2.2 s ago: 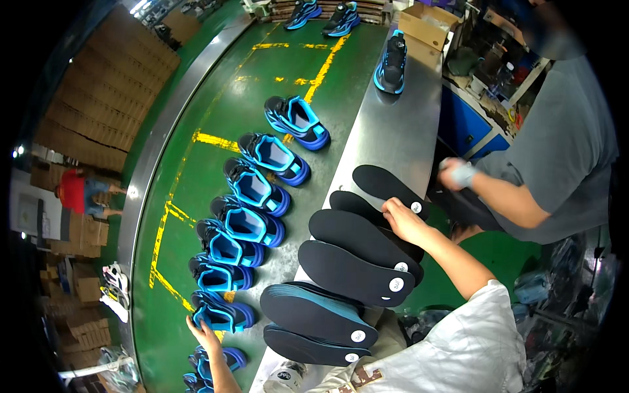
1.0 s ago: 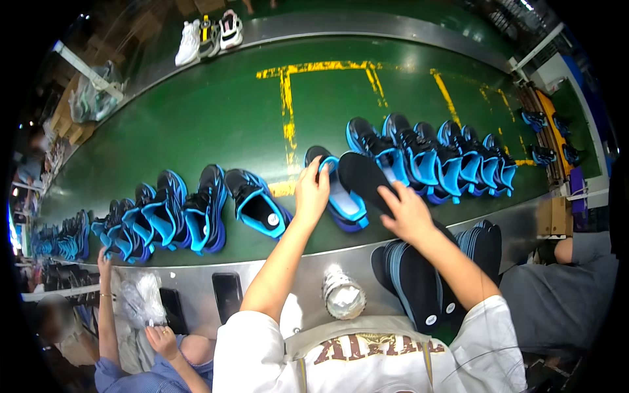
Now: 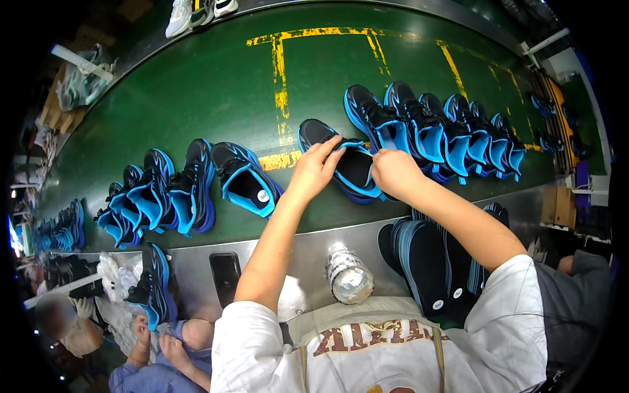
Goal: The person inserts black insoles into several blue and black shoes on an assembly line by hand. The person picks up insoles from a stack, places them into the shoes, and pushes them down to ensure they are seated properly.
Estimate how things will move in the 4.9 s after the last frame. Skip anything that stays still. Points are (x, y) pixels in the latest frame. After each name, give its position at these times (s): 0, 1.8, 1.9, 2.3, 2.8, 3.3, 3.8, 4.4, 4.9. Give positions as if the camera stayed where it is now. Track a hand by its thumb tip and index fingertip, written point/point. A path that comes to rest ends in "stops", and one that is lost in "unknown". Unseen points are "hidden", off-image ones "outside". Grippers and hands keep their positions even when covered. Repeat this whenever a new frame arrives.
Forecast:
blue and black sneaker: (341, 161) (334, 161) (335, 162) (337, 160) (333, 161) (322, 162) stops
blue and black sneaker: (376, 123) (376, 123) (376, 123) (376, 123) (376, 123) (376, 123) (376, 123) (377, 146) (372, 152)
black insole: (356, 168) (346, 163) (347, 163) (347, 168) (348, 174) (326, 166) stops
black insole: hidden hidden hidden hidden hidden hidden (501, 227) (551, 180) (376, 153)
left hand: (339, 153)/(336, 138) (331, 145)/(330, 141) (331, 145)/(329, 141) (330, 143)/(322, 136) (336, 161)/(328, 145) (298, 149)/(295, 142) (261, 109)/(254, 118) (368, 117)/(352, 111) (370, 130)/(360, 129)
right hand: (377, 169)/(381, 167) (350, 177)/(351, 174) (350, 177)/(350, 174) (352, 178)/(351, 175) (368, 201)/(368, 191) (359, 208)/(359, 192) (499, 244)/(507, 235) (559, 187)/(552, 187) (384, 170)/(385, 165)

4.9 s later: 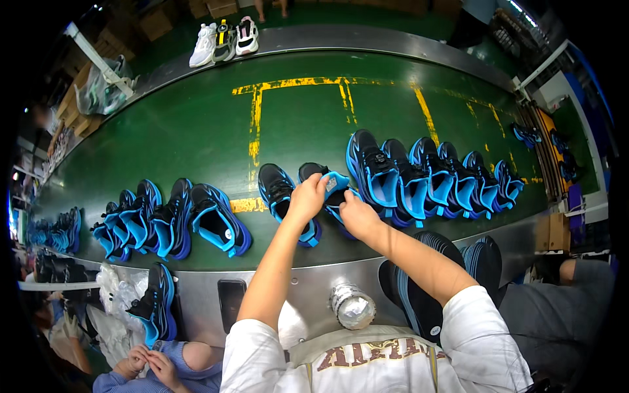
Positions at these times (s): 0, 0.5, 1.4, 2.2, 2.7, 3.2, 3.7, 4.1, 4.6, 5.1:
blue and black sneaker: (372, 170) (372, 170) (372, 170) (372, 170) (372, 170) (393, 183) (391, 196) (390, 195) (392, 196) (395, 197)
black insole: (337, 199) (338, 203) (342, 212) stops
black insole: hidden hidden hidden (437, 291) (437, 291) (442, 284) (427, 209) (401, 199) stops
left hand: (327, 179)/(321, 178) (327, 180)/(322, 186) (327, 193)/(322, 181) (321, 205)/(318, 198) (322, 186)/(318, 190) (413, 192)/(399, 168) (396, 168)/(386, 183) (395, 170)/(385, 182) (397, 173)/(391, 187) (394, 170)/(383, 169)
right hand: (344, 215)/(346, 211) (349, 220)/(351, 217) (349, 235)/(366, 237) (386, 217)/(383, 196) (435, 226)/(434, 205) (440, 320)/(454, 304) (440, 229)/(441, 226) (404, 217)/(407, 207) (404, 212)/(403, 210) (403, 217)/(403, 215)

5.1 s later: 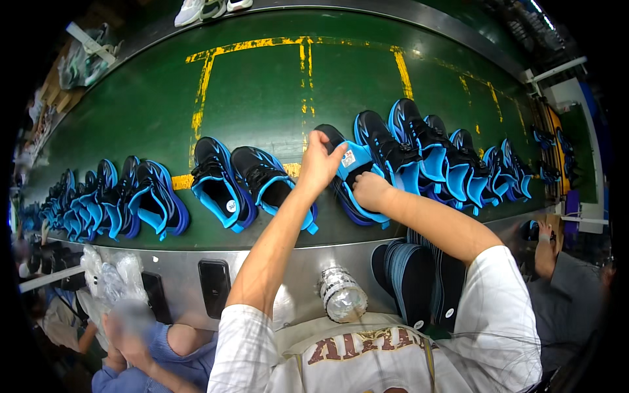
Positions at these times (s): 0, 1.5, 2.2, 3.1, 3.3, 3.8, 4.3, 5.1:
blue and black sneaker: (351, 176) (323, 172) stops
blue and black sneaker: (386, 154) (386, 154) (381, 169) (383, 174) (383, 172) (382, 176) (379, 171) (364, 167)
black insole: (358, 178) (331, 189) stops
black insole: (444, 275) (448, 263) hidden (394, 180) (390, 176) (390, 178) (393, 193) (375, 180)
left hand: (346, 145)/(334, 142) (392, 173)/(379, 165) (389, 149)/(369, 153) (395, 159)/(385, 165) (394, 158)/(382, 166) (391, 162)/(379, 168) (391, 176)/(386, 161) (355, 124)/(357, 136)
right hand: (361, 200)/(362, 197) (449, 302)/(462, 292) (384, 185)/(384, 184) (397, 191)/(398, 189) (393, 192)/(393, 189) (390, 195)/(387, 189) (387, 220)/(399, 218) (400, 224)/(401, 213)

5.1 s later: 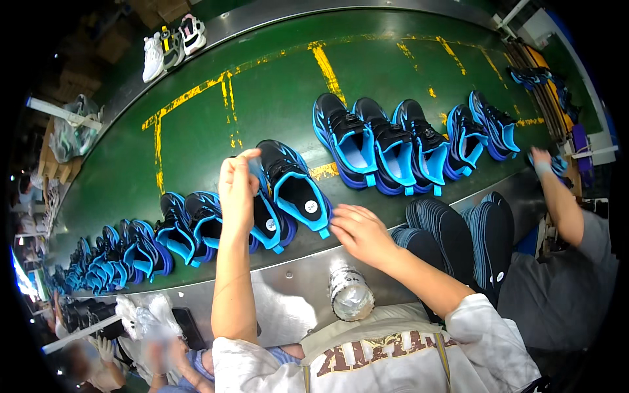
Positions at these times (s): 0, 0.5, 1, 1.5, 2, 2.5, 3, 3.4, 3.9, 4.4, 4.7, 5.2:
blue and black sneaker: (345, 140) (342, 140) (347, 177) (341, 176) (344, 176) (353, 183) (346, 182) (287, 187) stops
blue and black sneaker: (384, 145) (384, 145) (384, 145) (384, 145) (384, 145) (384, 145) (384, 145) (384, 145) (379, 141) (394, 153) (388, 154) (383, 154)
black insole: (425, 261) (427, 265) (394, 195) (355, 185) (355, 175) (361, 186) (361, 196) (356, 189) (356, 189) hidden hidden hidden
black insole: hidden hidden hidden hidden hidden hidden hidden (476, 225) (478, 234) (501, 219) (453, 186) (399, 164)
left hand: (244, 157)/(251, 166) (356, 140)/(340, 115) (345, 148)/(331, 167) (343, 159)/(333, 160) (345, 155)/(335, 168) (349, 161)/(336, 163) (350, 179)/(338, 166) (330, 162)/(325, 157) (408, 191)/(393, 184) (408, 160)/(390, 138) (387, 125)/(374, 141) (385, 130)/(374, 139)
right hand: (335, 233)/(335, 221) (422, 303)/(437, 287) (413, 222)/(416, 219) (365, 212)/(373, 194) (356, 193)/(357, 192) (368, 209)/(370, 205) (384, 228)/(389, 223) (409, 245)/(406, 221) (476, 272)/(491, 247) (511, 246)/(518, 228) (450, 182)/(449, 183) (409, 191)/(412, 177)

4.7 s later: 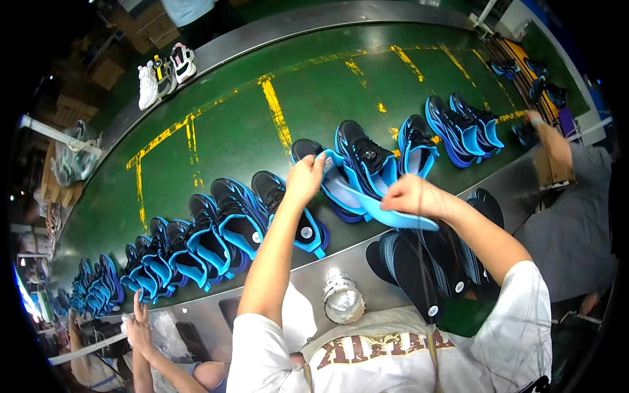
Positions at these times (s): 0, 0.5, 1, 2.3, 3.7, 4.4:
black insole: (385, 209) (340, 189) (336, 184) (339, 190) (334, 194) (344, 191)
black insole: hidden hidden hidden (434, 267) (450, 258) (452, 186)
left hand: (323, 154)/(316, 170) (323, 159)/(318, 167) (323, 162)/(321, 177) (324, 169)/(322, 159) (312, 182)/(309, 181) (377, 167)/(361, 151)
right hand: (385, 204)/(386, 205) (354, 215)/(358, 200) (342, 198)/(344, 195) (341, 218)/(355, 212) (444, 250)/(442, 232) (467, 218)/(470, 204)

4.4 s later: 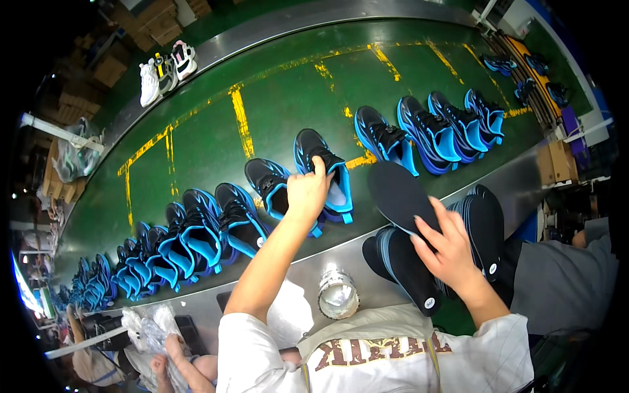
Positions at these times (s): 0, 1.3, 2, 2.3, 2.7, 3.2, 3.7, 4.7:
blue and black sneaker: (323, 174) (333, 177) (335, 175) (336, 173) (330, 171) (335, 179) stops
blue and black sneaker: (384, 140) (384, 140) (384, 140) (384, 140) (384, 140) (384, 140) (384, 140) (384, 161)
black insole: (405, 201) (344, 178) (350, 174) (349, 180) (346, 187) (352, 196) (343, 185) (343, 185)
black insole: hidden hidden hidden hidden hidden (455, 221) (464, 214) (398, 158)
left hand: (332, 178)/(314, 162) (326, 153)/(318, 169) (332, 153)/(322, 169) (338, 162)/(328, 160) (323, 153)/(312, 145) (335, 185)/(328, 187) (293, 156)/(296, 168) (387, 134)/(374, 145)
right hand: (419, 240)/(423, 224) (347, 198)/(349, 197) (344, 195)/(332, 183) (327, 188)/(321, 181) (354, 219)/(372, 210) (374, 232)/(374, 221) (454, 232)/(459, 208) (406, 175)/(408, 174)

